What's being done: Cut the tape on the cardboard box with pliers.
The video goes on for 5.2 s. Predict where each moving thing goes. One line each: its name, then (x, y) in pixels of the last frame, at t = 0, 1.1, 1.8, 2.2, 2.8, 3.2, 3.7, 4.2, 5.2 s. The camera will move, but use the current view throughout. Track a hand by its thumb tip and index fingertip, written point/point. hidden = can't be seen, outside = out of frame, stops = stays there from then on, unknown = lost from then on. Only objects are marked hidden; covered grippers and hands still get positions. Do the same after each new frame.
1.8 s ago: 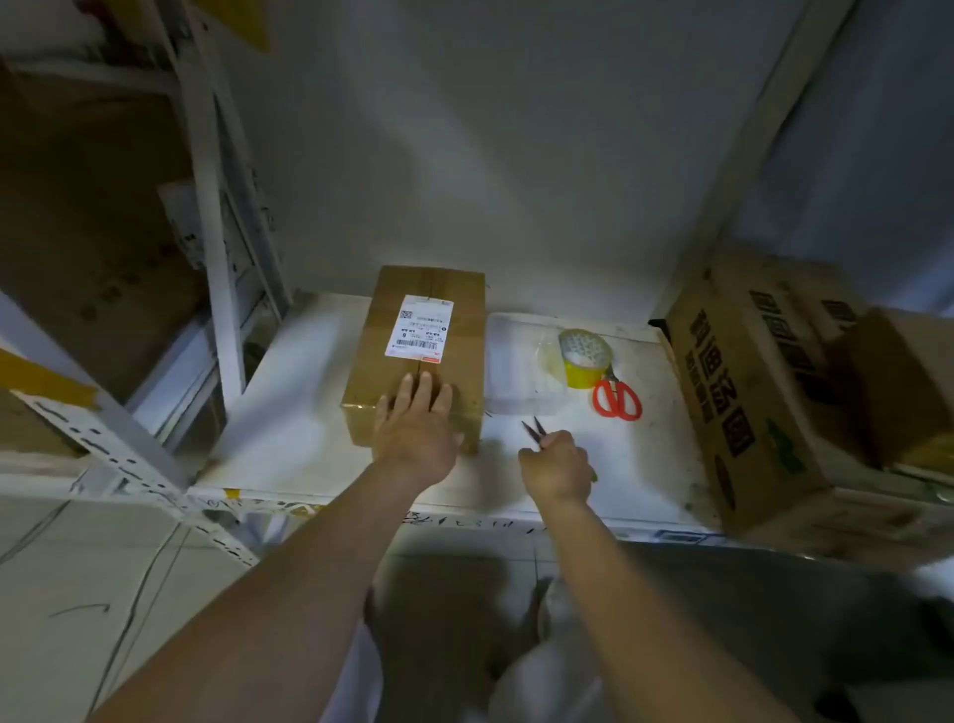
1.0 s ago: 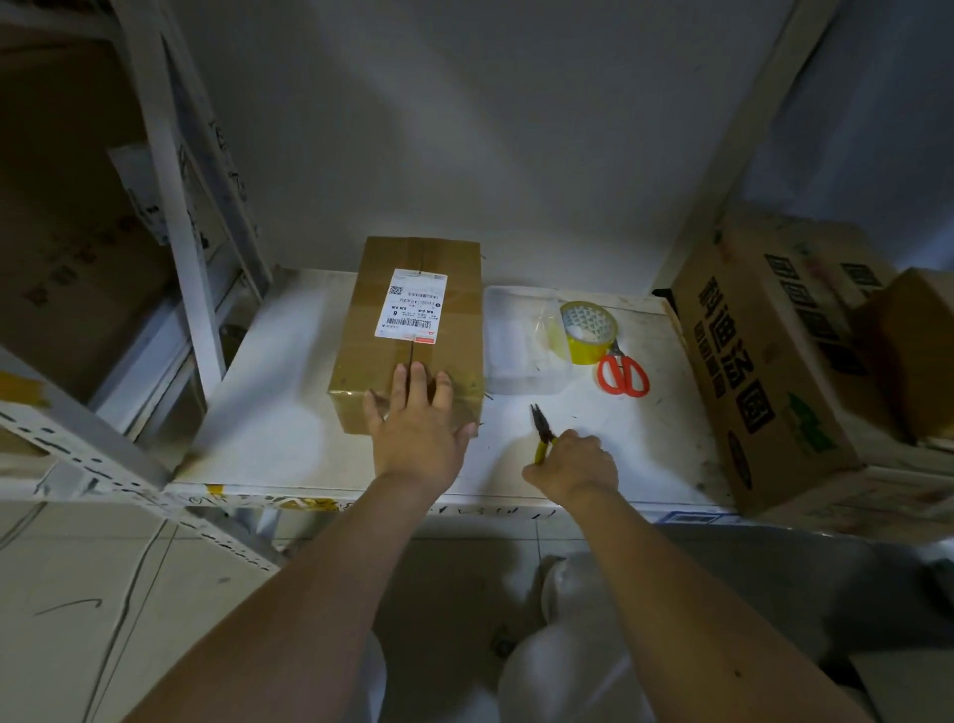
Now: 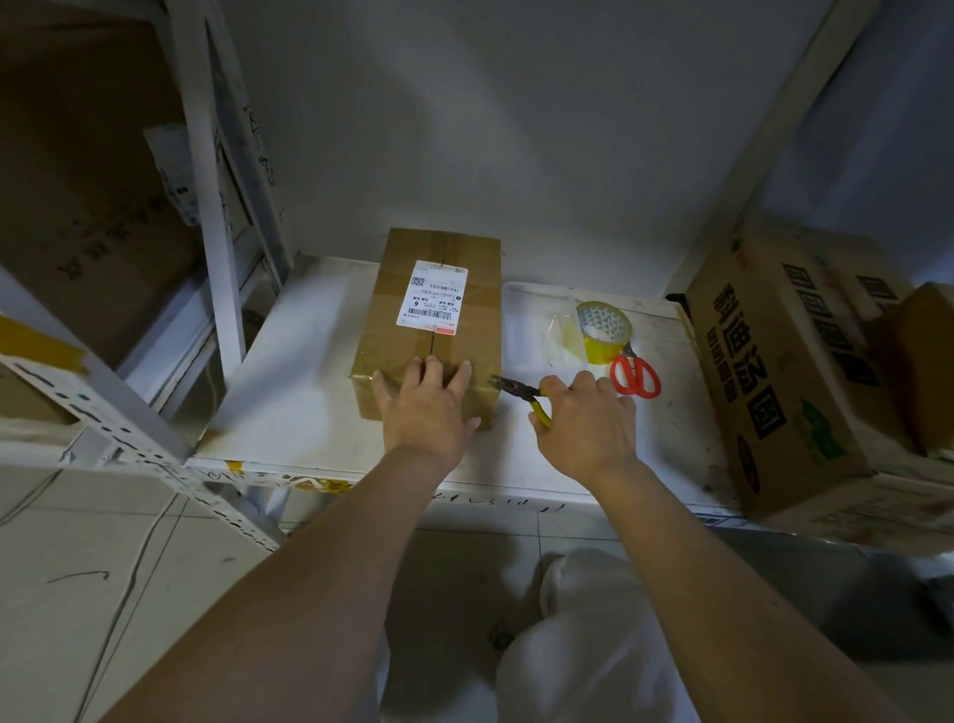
small taped cardboard box with shipping label: (431, 322) (431, 322) (431, 322) (431, 322) (431, 322) (431, 322) (431, 322) (431, 322) (408, 348)
yellow-handled pliers: (529, 394) (518, 409) (519, 383) (525, 394) (519, 394) (516, 392) (474, 329) (559, 336) (495, 370)
left hand: (480, 406)/(465, 351) (471, 418)/(466, 351) (461, 420)/(467, 352) (460, 418)/(466, 352) (459, 419)/(467, 352) (457, 422)/(467, 352) (454, 423)/(465, 362) (452, 423)/(468, 352) (347, 408)/(348, 410)
right hand: (532, 405)/(545, 377) (511, 414)/(527, 415) (516, 393)/(537, 380) (532, 400)/(544, 390) (526, 401)/(543, 393) (523, 401)/(540, 393) (473, 350)/(493, 338) (560, 354)/(575, 349) (504, 400)/(493, 387)

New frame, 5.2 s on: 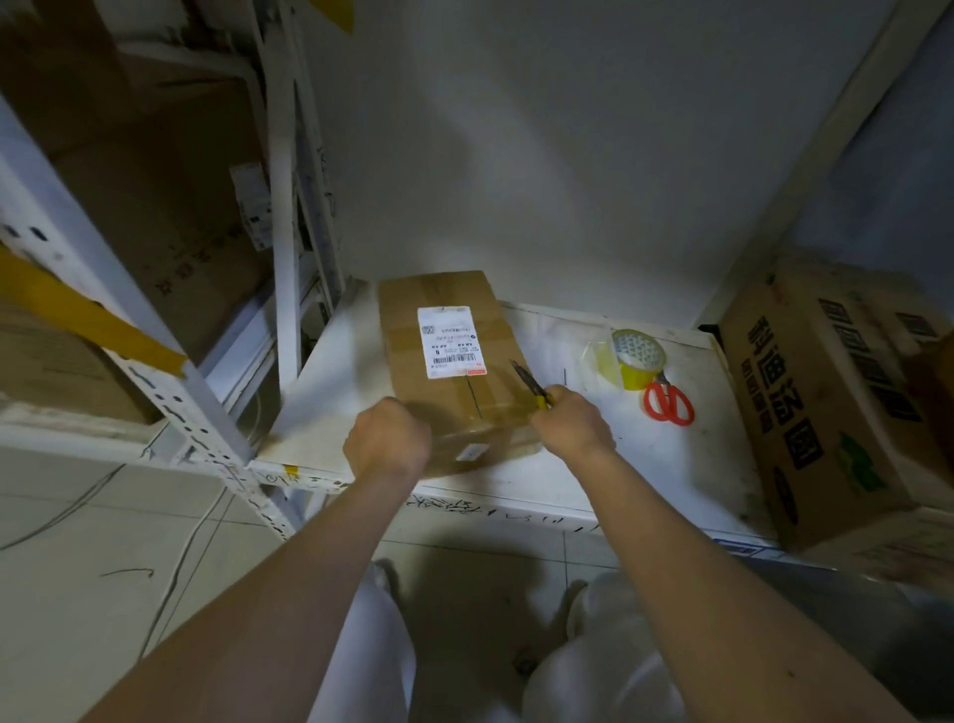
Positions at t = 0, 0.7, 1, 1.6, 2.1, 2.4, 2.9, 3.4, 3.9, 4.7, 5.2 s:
small taped cardboard box with shipping label: (455, 367) (451, 388) stops
yellow-handled pliers: (537, 391) (541, 448) (531, 481) (533, 496) (528, 500) (518, 495) (513, 497) (506, 492) (508, 497) (520, 491) (520, 490)
left hand: (400, 420)/(400, 422) (457, 442)/(451, 411) (475, 456)/(468, 418) (480, 456)/(477, 418) (494, 470)/(485, 429) stops
right hand: (545, 419)/(534, 407) (532, 463)/(554, 443) (525, 498)/(548, 475) (533, 517)/(557, 504) (531, 517)/(552, 507) (523, 530)/(545, 517) (509, 532)/(518, 521) (485, 530)/(495, 532) (491, 519)/(500, 532) (517, 539)/(541, 519) (515, 516)/(536, 517)

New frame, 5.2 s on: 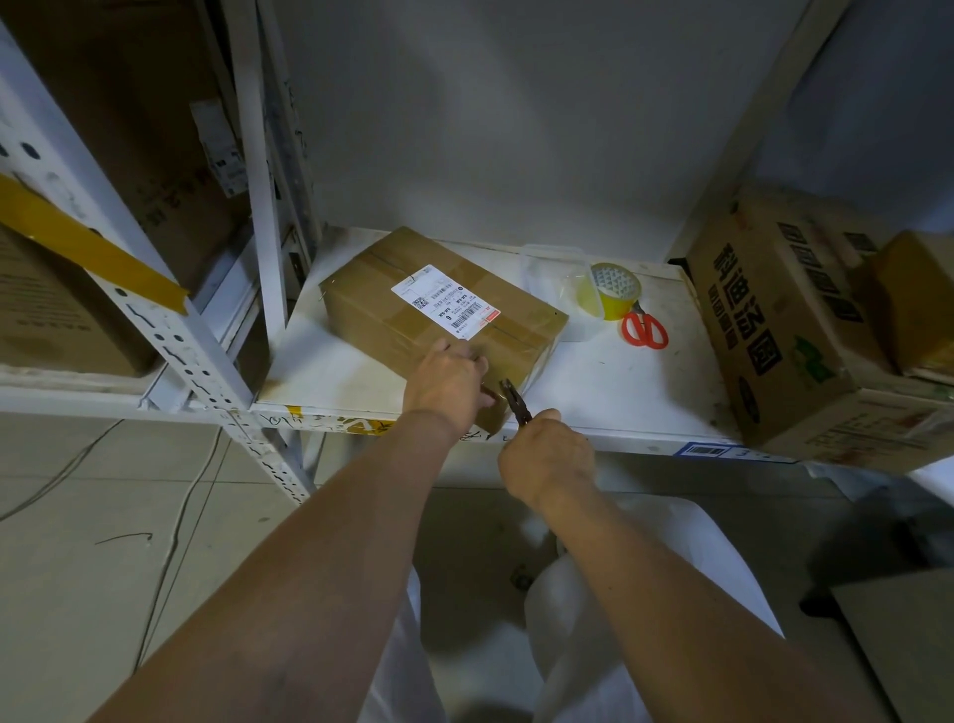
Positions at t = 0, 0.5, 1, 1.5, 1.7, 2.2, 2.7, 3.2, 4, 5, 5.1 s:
small taped cardboard box with shipping label: (443, 322) (442, 323) (443, 322) (444, 321) (444, 320) (447, 317) (448, 312) (449, 321) (409, 359) (413, 312) (416, 295)
yellow-handled pliers: (519, 407) (543, 389) (518, 408) (521, 405) (524, 398) (598, 304) (591, 305) (594, 300) (518, 346) (490, 315) (491, 322)
left hand: (494, 389)/(482, 358) (495, 391)/(480, 361) (494, 389)/(479, 363) (503, 388)/(481, 361) (499, 390)/(480, 365) (521, 372)/(470, 367) (509, 338)/(482, 351) (413, 291)/(390, 265) (362, 364)/(280, 359) (442, 385)/(445, 363) (440, 368)/(447, 357)
right hand: (516, 429)/(534, 430) (535, 412)/(557, 406) (517, 437)/(535, 428) (515, 421)/(534, 423) (516, 409)/(534, 413) (592, 330)/(598, 338) (587, 329)/(610, 324) (581, 326)/(587, 331) (510, 362)/(523, 360) (482, 334)/(486, 338) (484, 344)/(489, 347)

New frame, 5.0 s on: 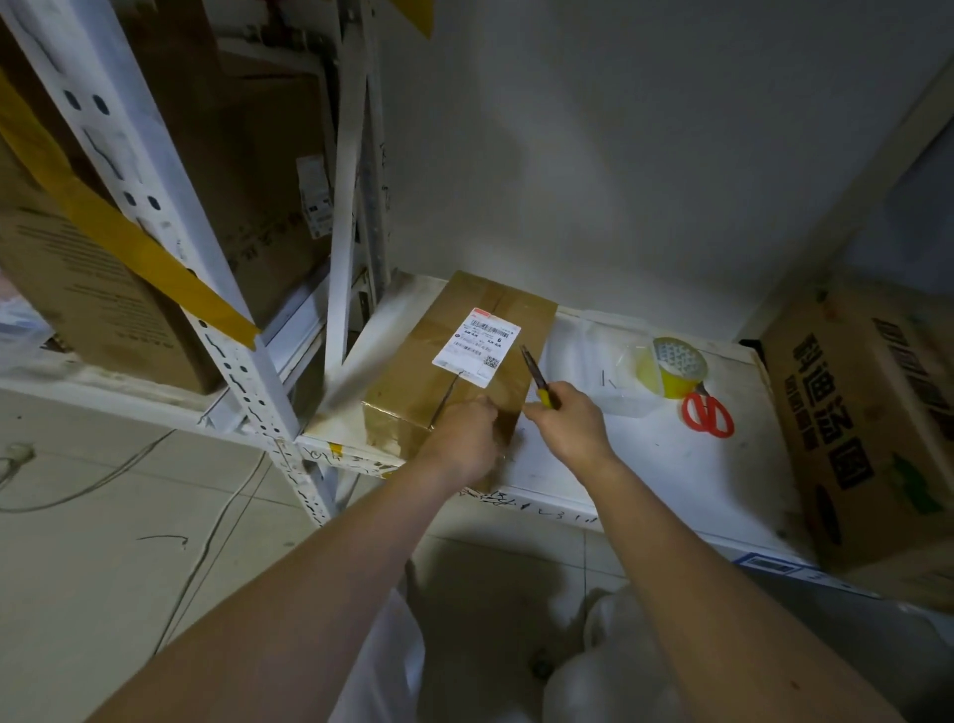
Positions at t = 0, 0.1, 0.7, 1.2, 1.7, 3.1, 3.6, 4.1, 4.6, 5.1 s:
small taped cardboard box with shipping label: (464, 370) (469, 354) (476, 345) (474, 346) (473, 346) (473, 345) (475, 341) (475, 345) (473, 361) (489, 365)
yellow-handled pliers: (541, 383) (541, 390) (549, 423) (549, 419) (545, 431) (553, 346) (631, 375) (538, 373) (545, 379) (559, 434)
left hand: (483, 449)/(489, 425) (482, 431)/(492, 420) (479, 429)/(509, 376) (474, 429)/(501, 373) (474, 432)/(503, 374) (478, 431)/(506, 373) (494, 442)/(495, 408) (424, 375)/(388, 367) (466, 432)/(450, 413) (520, 458)/(499, 377)
right hand: (530, 401)/(534, 406) (532, 412)/(536, 415) (556, 438)/(566, 418) (571, 437)/(566, 421) (549, 452)/(550, 449) (555, 368)/(558, 361) (629, 397)/(631, 403) (530, 399)/(530, 392) (543, 407)/(537, 383) (551, 449)/(578, 442)

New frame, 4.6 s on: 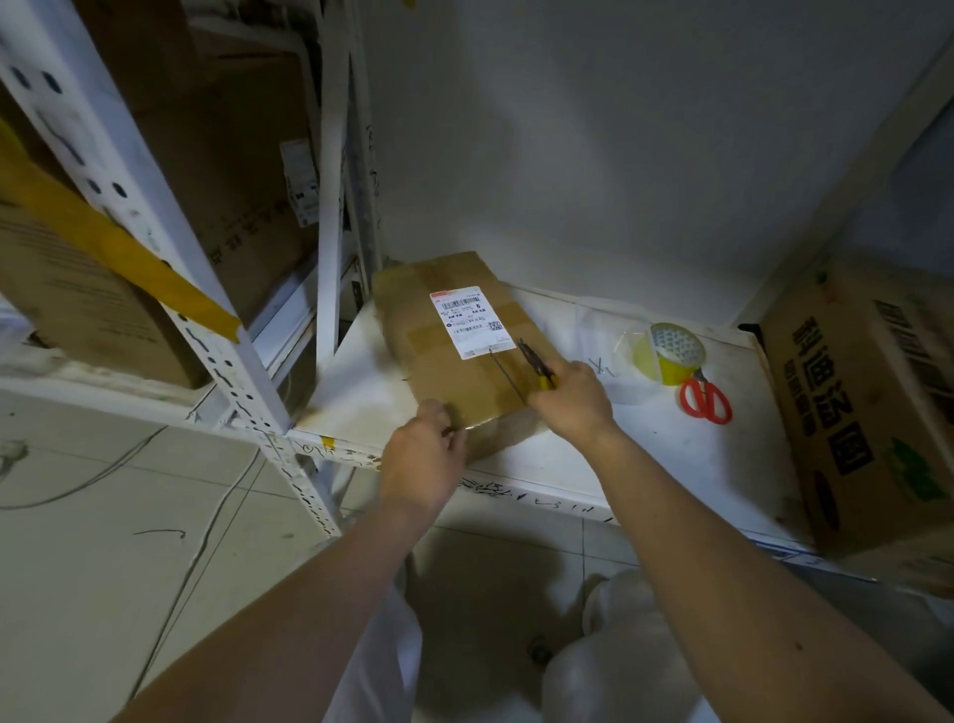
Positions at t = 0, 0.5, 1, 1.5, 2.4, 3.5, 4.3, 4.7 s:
yellow-handled pliers: (540, 368) (554, 424) (524, 454) (507, 447) (503, 449) (501, 442) (552, 393) (582, 382)
small metal nail: hidden hidden hidden hidden hidden hidden (545, 372) (571, 365)
left hand: (459, 423)/(442, 404) (514, 448)/(493, 366) (507, 443)/(492, 375) (495, 436)/(492, 375) (495, 439)/(493, 378) (494, 429)/(496, 381) (497, 446)/(493, 381) (521, 441)/(497, 388)
right hand: (537, 396)/(531, 372) (545, 439)/(573, 431) (531, 483)/(552, 472) (485, 482)/(497, 479) (476, 475)/(492, 476) (469, 484)/(480, 497) (520, 417)/(524, 420) (562, 416)/(567, 419)

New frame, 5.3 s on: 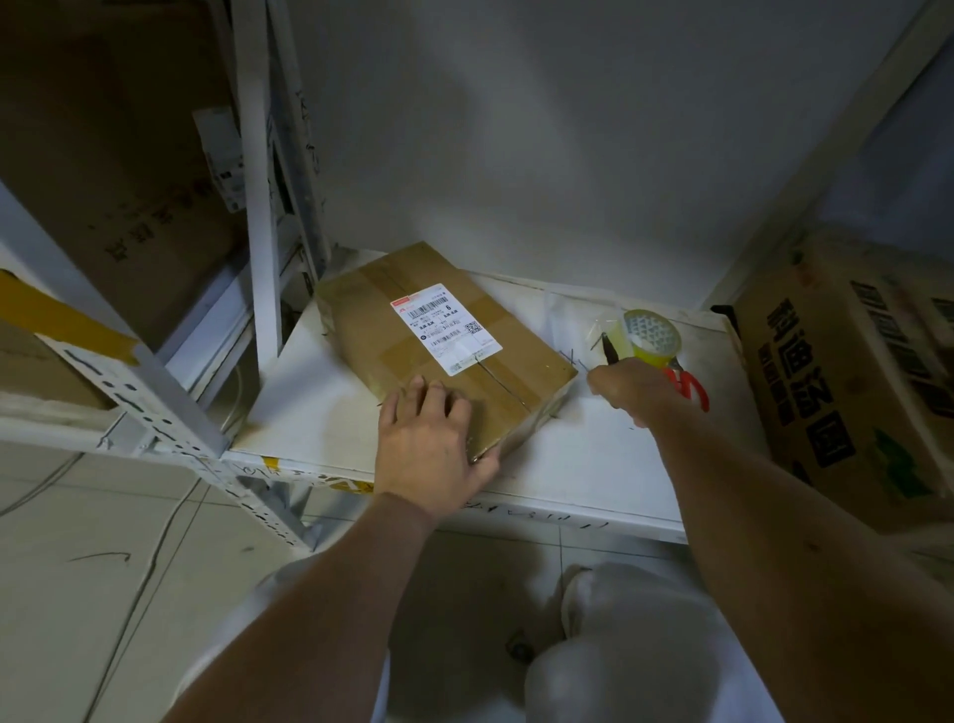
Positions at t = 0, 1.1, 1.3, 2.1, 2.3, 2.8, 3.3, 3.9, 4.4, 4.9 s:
small taped cardboard box with shipping label: (444, 353) (424, 361) (409, 373) (432, 350) (426, 352) (405, 376) (414, 367) stops
yellow-handled pliers: (611, 353) (584, 332) (561, 341) (494, 339) (463, 378) (504, 378) (554, 429) (525, 440) (521, 448) (527, 395)
left hand: (492, 448)/(450, 414) (434, 418)/(411, 442) (417, 376)/(387, 412) (390, 370)/(379, 354) (376, 411)/(365, 394) (369, 380)/(351, 371) (481, 427)/(464, 375) stops
right hand: (601, 386)/(608, 397) (557, 366)/(558, 370) (534, 374)/(527, 373) (475, 386)/(465, 361) (443, 423)/(433, 393) (473, 411)/(474, 407) (560, 459)/(561, 421) (535, 467)/(543, 437) (522, 479)/(534, 457) (532, 427)/(543, 401)

